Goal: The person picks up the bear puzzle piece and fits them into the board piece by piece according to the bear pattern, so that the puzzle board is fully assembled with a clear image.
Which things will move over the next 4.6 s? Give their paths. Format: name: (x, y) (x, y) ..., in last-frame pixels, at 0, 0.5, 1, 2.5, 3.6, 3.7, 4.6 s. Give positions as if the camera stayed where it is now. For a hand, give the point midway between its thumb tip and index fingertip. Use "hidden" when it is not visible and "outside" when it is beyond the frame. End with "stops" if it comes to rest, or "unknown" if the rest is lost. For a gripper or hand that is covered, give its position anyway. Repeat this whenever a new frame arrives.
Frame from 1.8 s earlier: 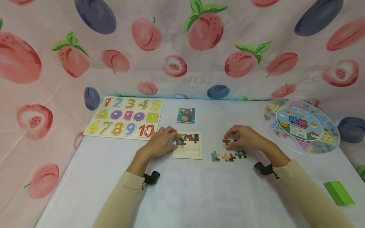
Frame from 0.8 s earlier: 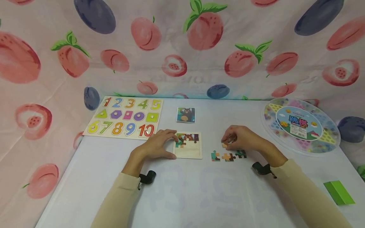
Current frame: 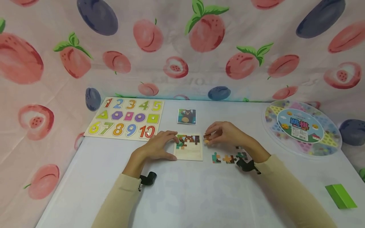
brown and tan bear chest puzzle piece: (207, 139) (193, 142) (188, 143) (186, 146) stops
right hand: (208, 139) (195, 140) (189, 143) (189, 146) (228, 137) (230, 138) (238, 146)

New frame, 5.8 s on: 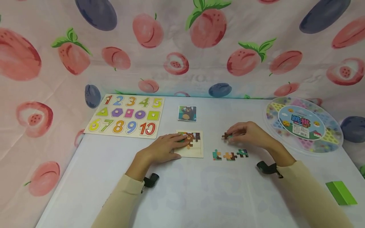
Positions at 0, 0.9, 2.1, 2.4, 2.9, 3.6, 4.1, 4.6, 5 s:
dark brown and green puzzle piece: (227, 136) (202, 136) (197, 143) stops
right hand: (229, 137) (205, 138) (198, 144) (198, 145) (197, 142) (197, 141) (203, 140) (216, 154) (216, 157)

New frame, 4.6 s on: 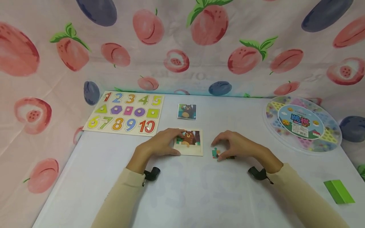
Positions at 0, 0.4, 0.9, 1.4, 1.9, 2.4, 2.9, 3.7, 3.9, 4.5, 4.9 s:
teal corner puzzle piece: (216, 153) (216, 153) (216, 150) (207, 144) (195, 142) (184, 145) (180, 146) stops
right hand: (215, 152) (216, 155) (216, 153) (206, 145) (196, 144) (185, 146) (181, 147) stops

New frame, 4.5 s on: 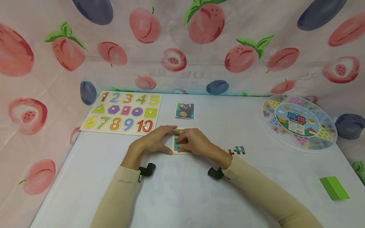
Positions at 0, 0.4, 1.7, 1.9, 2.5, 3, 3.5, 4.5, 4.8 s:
right hand: (178, 147) (177, 147) (180, 145) (180, 147) (181, 147) (185, 146) (215, 138) (228, 157) (229, 157)

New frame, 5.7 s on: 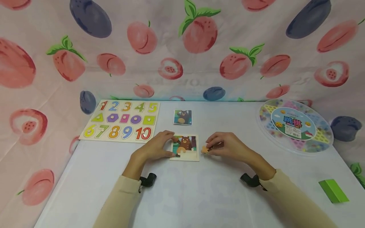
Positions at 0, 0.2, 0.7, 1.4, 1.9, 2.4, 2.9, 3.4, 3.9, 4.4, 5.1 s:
orange and brown bear belly puzzle piece: (206, 149) (201, 148) (188, 150) (184, 153) stops
right hand: (208, 152) (202, 150) (191, 151) (186, 155) (186, 156) (186, 156) (186, 157) (186, 156) (188, 156) (195, 151) (235, 149)

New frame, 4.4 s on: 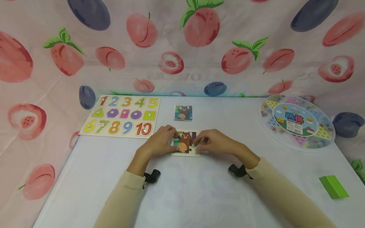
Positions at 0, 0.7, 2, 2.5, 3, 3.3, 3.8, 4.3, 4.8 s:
dark green and teal corner puzzle piece: (239, 150) (239, 150) (235, 150) (220, 145) (204, 144) (198, 144) stops
right hand: (196, 147) (236, 145) (236, 152) (222, 148) (207, 146) (201, 147) (196, 149) (197, 147) (198, 144)

